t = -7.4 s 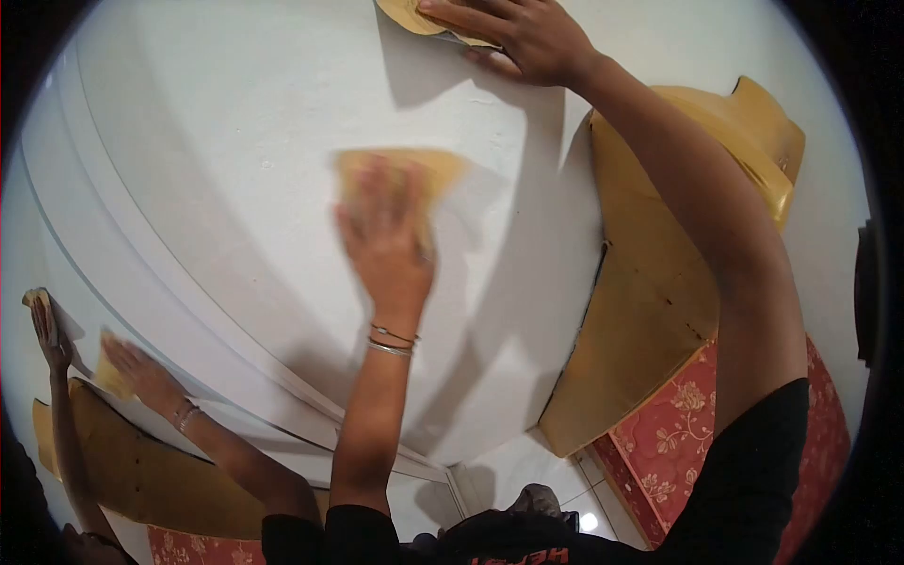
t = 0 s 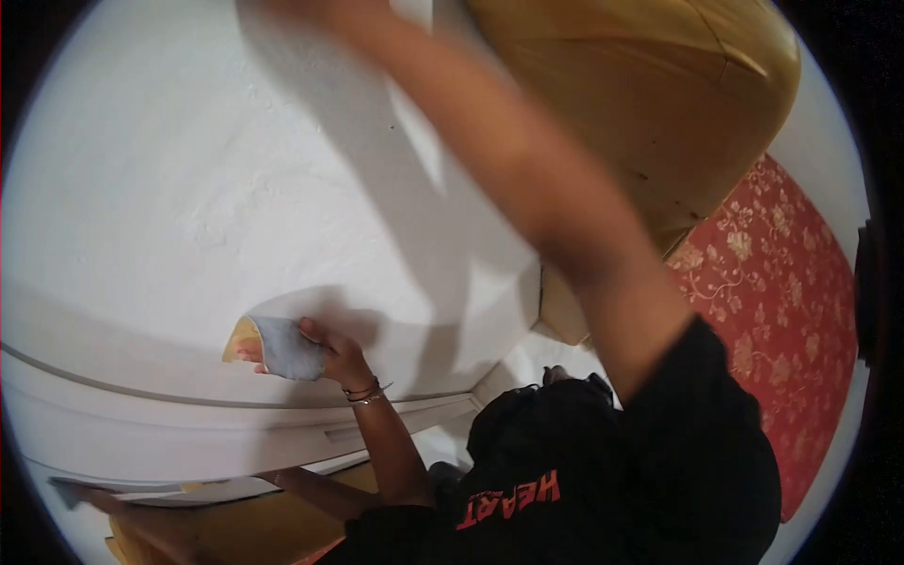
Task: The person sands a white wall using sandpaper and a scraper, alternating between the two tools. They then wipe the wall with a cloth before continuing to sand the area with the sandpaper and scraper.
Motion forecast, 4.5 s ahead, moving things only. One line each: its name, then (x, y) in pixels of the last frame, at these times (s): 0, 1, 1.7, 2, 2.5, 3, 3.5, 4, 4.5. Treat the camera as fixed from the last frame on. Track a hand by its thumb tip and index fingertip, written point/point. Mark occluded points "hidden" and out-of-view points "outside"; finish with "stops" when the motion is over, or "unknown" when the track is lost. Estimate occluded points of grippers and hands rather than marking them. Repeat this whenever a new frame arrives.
yellow-backed gray sandpaper sheet: hidden (385, 212) (295, 57) (394, 295) (441, 171) (442, 120) (501, 104) (526, 138) (518, 134)

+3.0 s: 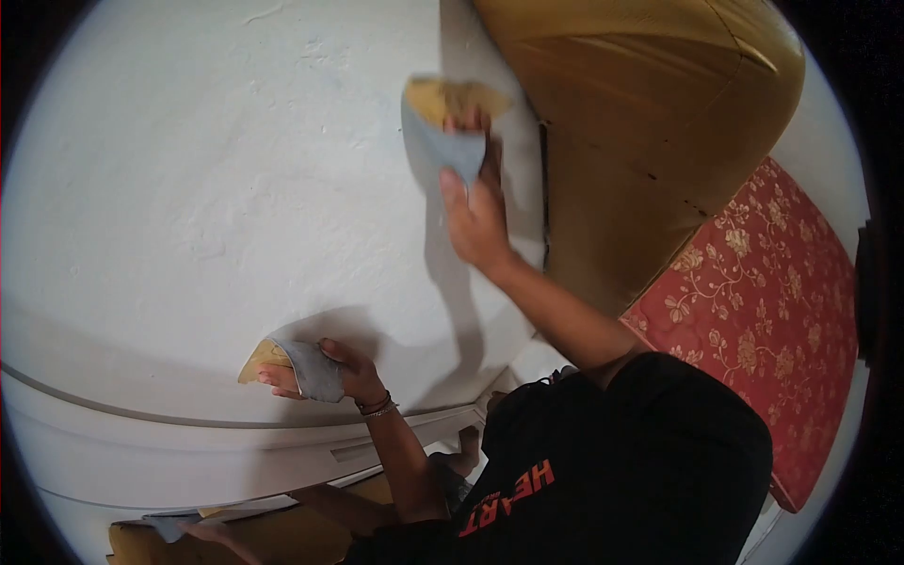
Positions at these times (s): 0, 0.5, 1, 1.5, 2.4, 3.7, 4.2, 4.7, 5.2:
yellow-backed gray sandpaper sheet: (452, 124) (509, 108) (531, 143) (525, 140) (519, 159) (531, 145) (534, 142) (523, 152) (495, 183)
right hand: (437, 192)/(450, 135) (483, 153)/(500, 124) (498, 174)/(527, 154) (504, 165)/(529, 144) (500, 180)/(513, 152) (508, 173)/(505, 159) (502, 178)/(505, 161) (479, 193)/(496, 168) (464, 214)/(478, 186)

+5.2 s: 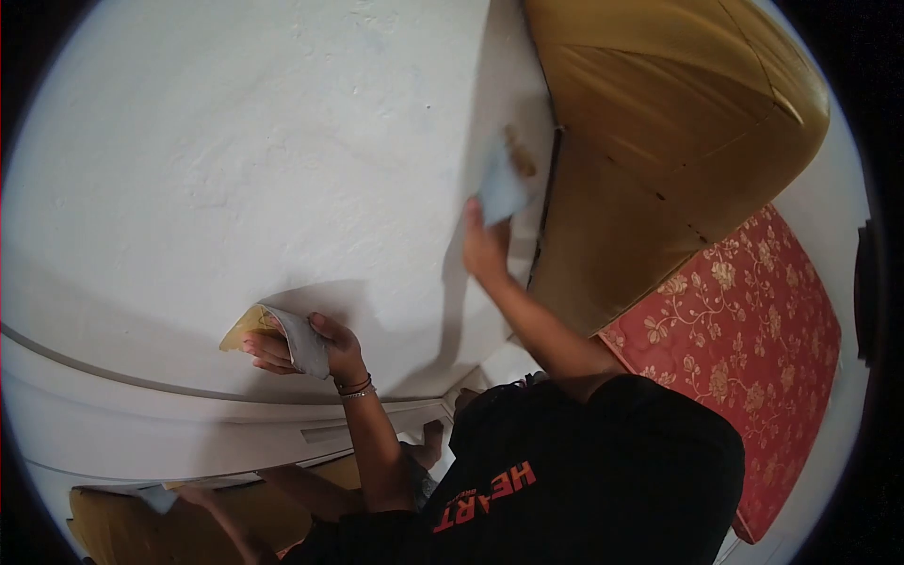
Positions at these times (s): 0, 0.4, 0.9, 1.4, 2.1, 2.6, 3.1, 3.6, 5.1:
yellow-backed gray sandpaper sheet: (504, 181) (517, 167) (529, 162) (497, 190) (491, 201) (526, 154) (511, 167) hidden (411, 227)
right hand: (470, 206)/(487, 181) (474, 203)/(493, 176) (488, 188)/(505, 170) (455, 227)/(479, 190) (452, 232)/(464, 207) (479, 182)/(507, 161) (468, 197)/(484, 174) unknown

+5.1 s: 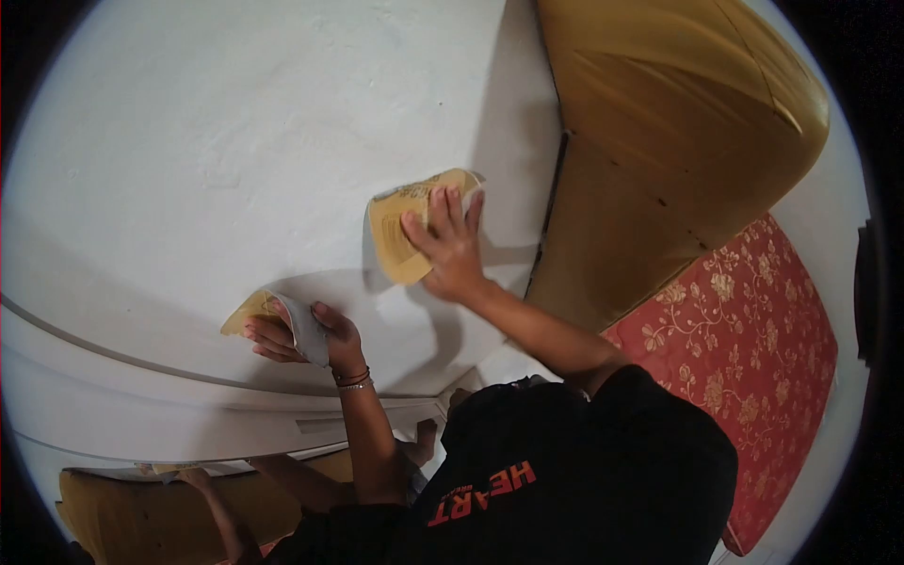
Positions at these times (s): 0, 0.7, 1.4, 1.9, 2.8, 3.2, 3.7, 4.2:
yellow-backed gray sandpaper sheet: (282, 325) (104, 300) (256, 380) (249, 390) (251, 384) stops
yellow-backed gray sandpaper sheet: (417, 222) (373, 6) (429, 283) (540, 218) (542, 204) (508, 212) (493, 209) (518, 190)
left hand: (316, 301)/(261, 308) (139, 273)/(109, 292) (268, 350)/(252, 351) (263, 359)/(252, 356) (265, 354)/(249, 355) (265, 356)/(253, 354) stops
right hand: (414, 247)/(404, 205) (343, 12)/outside (431, 286)/(422, 266) (505, 234)/(496, 233) (510, 214)/(509, 213) (465, 235)/(479, 213) (461, 237)/(477, 202) (482, 215)/(502, 193)

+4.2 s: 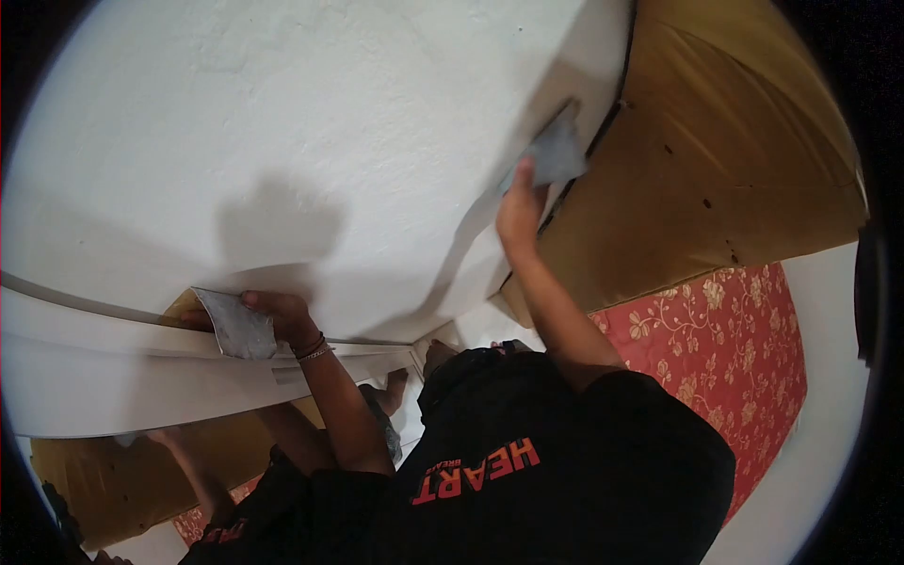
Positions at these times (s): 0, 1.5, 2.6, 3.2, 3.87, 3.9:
yellow-backed gray sandpaper sheet: (227, 322) (230, 321) (229, 320) (223, 297) (452, 291) (461, 290)
yellow-backed gray sandpaper sheet: (554, 148) (581, 145) (456, 198) (505, 179) (534, 300) (542, 298)
left hand: (244, 287)/(228, 281) (248, 296)/(213, 301) (249, 287)/(220, 293) (274, 266)/(238, 267) (458, 309)/(455, 311) (465, 307)/(463, 310)
right hand: (512, 166)/(534, 148) (531, 161)/(547, 159) (430, 216)/(445, 178) (467, 204)/(475, 173) (537, 306)/(524, 307) (537, 310)/(528, 309)

